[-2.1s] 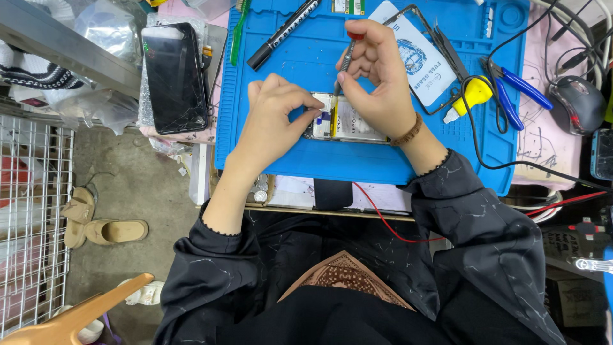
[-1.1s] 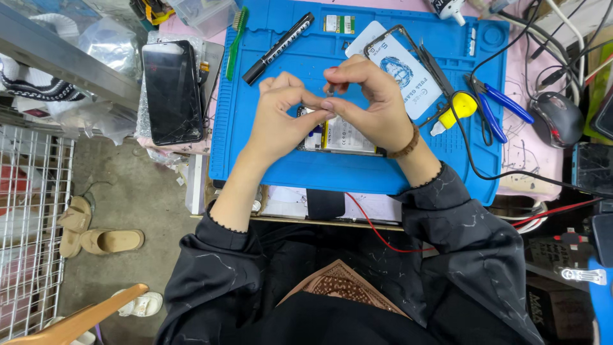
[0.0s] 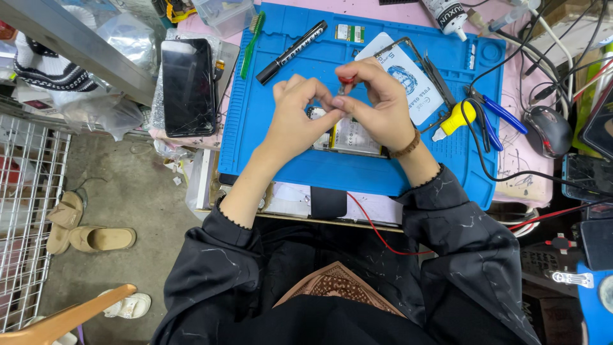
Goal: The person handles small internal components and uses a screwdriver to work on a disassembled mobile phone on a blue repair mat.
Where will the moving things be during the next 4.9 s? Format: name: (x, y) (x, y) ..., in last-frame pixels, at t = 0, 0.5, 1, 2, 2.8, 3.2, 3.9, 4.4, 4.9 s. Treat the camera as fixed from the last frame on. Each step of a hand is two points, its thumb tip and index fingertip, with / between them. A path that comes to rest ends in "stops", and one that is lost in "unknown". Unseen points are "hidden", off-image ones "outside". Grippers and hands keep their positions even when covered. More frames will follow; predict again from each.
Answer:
red-capped precision screwdriver: (343, 92) (341, 86) (341, 85) (342, 77) (339, 82) (333, 87) (309, 82) (321, 72) (314, 77)
left hand: (344, 115)/(331, 105) (340, 121)/(336, 100) (329, 122)/(328, 98) (292, 91)/(292, 88) (289, 91)/(289, 86) (289, 90)/(288, 85) (311, 99)/(307, 66) (321, 99)/(311, 80) (322, 102)/(319, 88)
right hand: (336, 104)/(339, 69) (337, 98)/(339, 64) (338, 96)/(348, 59) (345, 78)/(361, 50) (341, 85)/(355, 54) (335, 90)/(342, 61) (311, 89)/(299, 60) (322, 80)/(320, 45) (316, 84)/(309, 57)

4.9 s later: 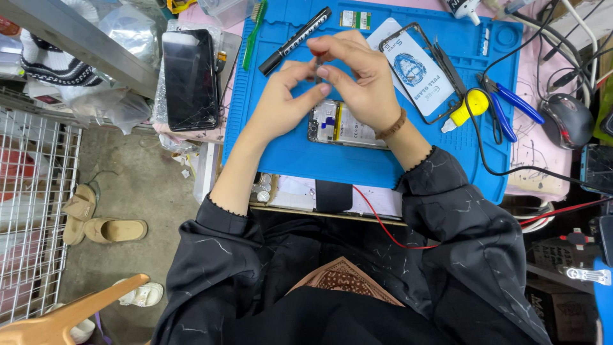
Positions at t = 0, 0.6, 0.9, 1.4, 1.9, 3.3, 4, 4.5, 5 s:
red-capped precision screwdriver: (319, 67) (319, 68) (324, 65) (320, 64) (326, 66) (342, 57) (342, 54) (332, 63) (322, 75)
left hand: (328, 93)/(325, 79) (323, 87)/(315, 73) (324, 91)/(321, 73) (328, 86)/(312, 76) (319, 106)/(317, 99) (314, 91)/(313, 89) (317, 96)/(313, 92) (295, 82)/(297, 71) (299, 82)/(302, 74)
right hand: (321, 74)/(313, 46) (324, 71)/(316, 36) (327, 69)/(323, 36) (322, 75)/(317, 38) (324, 77)/(325, 36) (339, 61)/(358, 22) (343, 57)/(370, 21) (329, 67)/(343, 28) (317, 83)/(316, 53)

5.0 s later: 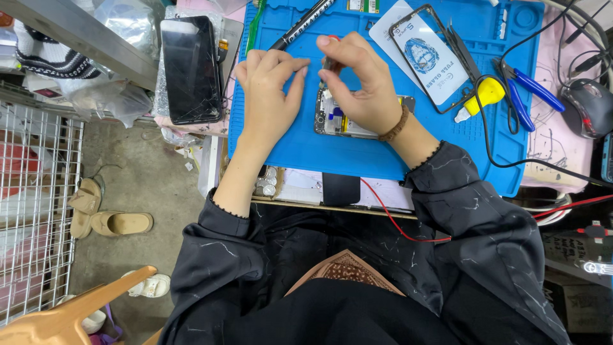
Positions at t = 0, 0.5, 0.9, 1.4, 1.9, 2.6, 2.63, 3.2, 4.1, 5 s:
red-capped precision screwdriver: (329, 65) (320, 65) (327, 59) (334, 51) (332, 58) (346, 46) (346, 46) (337, 58) (327, 69) (324, 70)
left hand: (304, 72)/(307, 63) (321, 86)/(319, 57) (331, 80)/(315, 70) (332, 84)/(321, 60) (333, 85)/(327, 68) (327, 94)/(322, 85) (326, 93)/(321, 86) (302, 82)/(304, 75) (319, 93)/(320, 69) (327, 90)/(318, 75)
right hand: (324, 74)/(323, 41) (322, 71)/(312, 39) (326, 68)/(322, 30) (331, 63)/(332, 23) (336, 64)/(330, 21) (341, 54)/(362, 8) (342, 53)/(364, 7) (333, 65)/(345, 21) (323, 79)/(319, 47) (324, 86)/(320, 53)

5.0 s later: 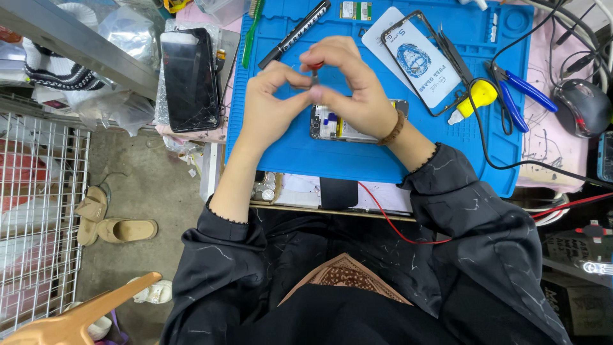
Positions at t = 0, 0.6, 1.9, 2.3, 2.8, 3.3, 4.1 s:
red-capped precision screwdriver: (315, 77) (318, 73) (334, 62) (329, 68) (325, 75) (314, 105) (326, 96)
left hand: (320, 96)/(310, 82) (318, 102)/(309, 83) (313, 107)/(309, 103) (289, 85)/(285, 82) (284, 82)/(282, 80) (290, 85)/(288, 81) (324, 113)/(315, 108)
right hand: (315, 93)/(309, 62) (317, 86)/(310, 47) (330, 68)/(347, 28) (326, 77)/(335, 35) (324, 84)/(327, 44) (310, 116)/(302, 88) (318, 103)/(318, 75)

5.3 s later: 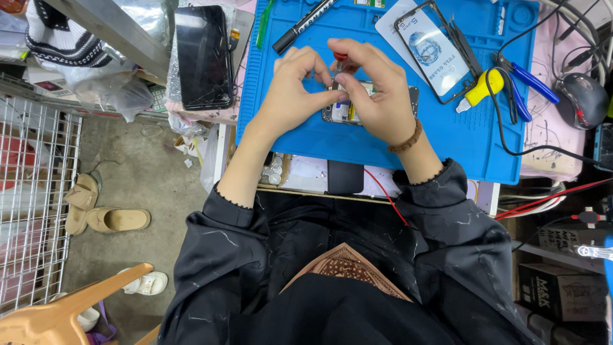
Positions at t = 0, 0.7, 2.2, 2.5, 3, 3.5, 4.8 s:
red-capped precision screwdriver: (338, 73) (335, 78) (352, 89) (346, 97) (338, 98) (341, 94) (338, 91)
left hand: (343, 98)/(328, 84) (338, 96)/(327, 89) (303, 73)/(304, 67) (322, 123)/(320, 74) (323, 125)/(325, 86) (332, 117)/(337, 102) (337, 117)/(334, 101)
right hand: (340, 78)/(334, 43) (332, 90)/(329, 54) (348, 94)/(364, 55) (334, 104)/(342, 77) (331, 106)/(334, 77) (336, 103)/(331, 76) (336, 100)/(329, 73)

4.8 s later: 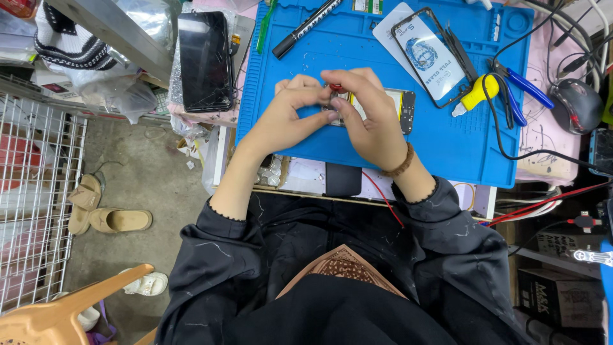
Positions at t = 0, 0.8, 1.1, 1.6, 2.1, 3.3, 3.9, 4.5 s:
red-capped precision screwdriver: (335, 96) (337, 93) (336, 97) (338, 99) (368, 83) (337, 95) (329, 95) (324, 97)
left hand: (335, 121)/(332, 105) (328, 125)/(324, 108) (327, 130)/(325, 122) (328, 126)/(323, 122) (321, 109)/(318, 106) (307, 85)/(302, 82) (302, 102)/(318, 103) (329, 112)/(319, 101)
right hand: (333, 104)/(326, 78) (337, 103)/(335, 69) (337, 107)/(335, 69) (330, 114)/(331, 80) (365, 86)/(388, 56) (328, 102)/(330, 74) (324, 108)/(322, 77) (317, 109)/(314, 80)

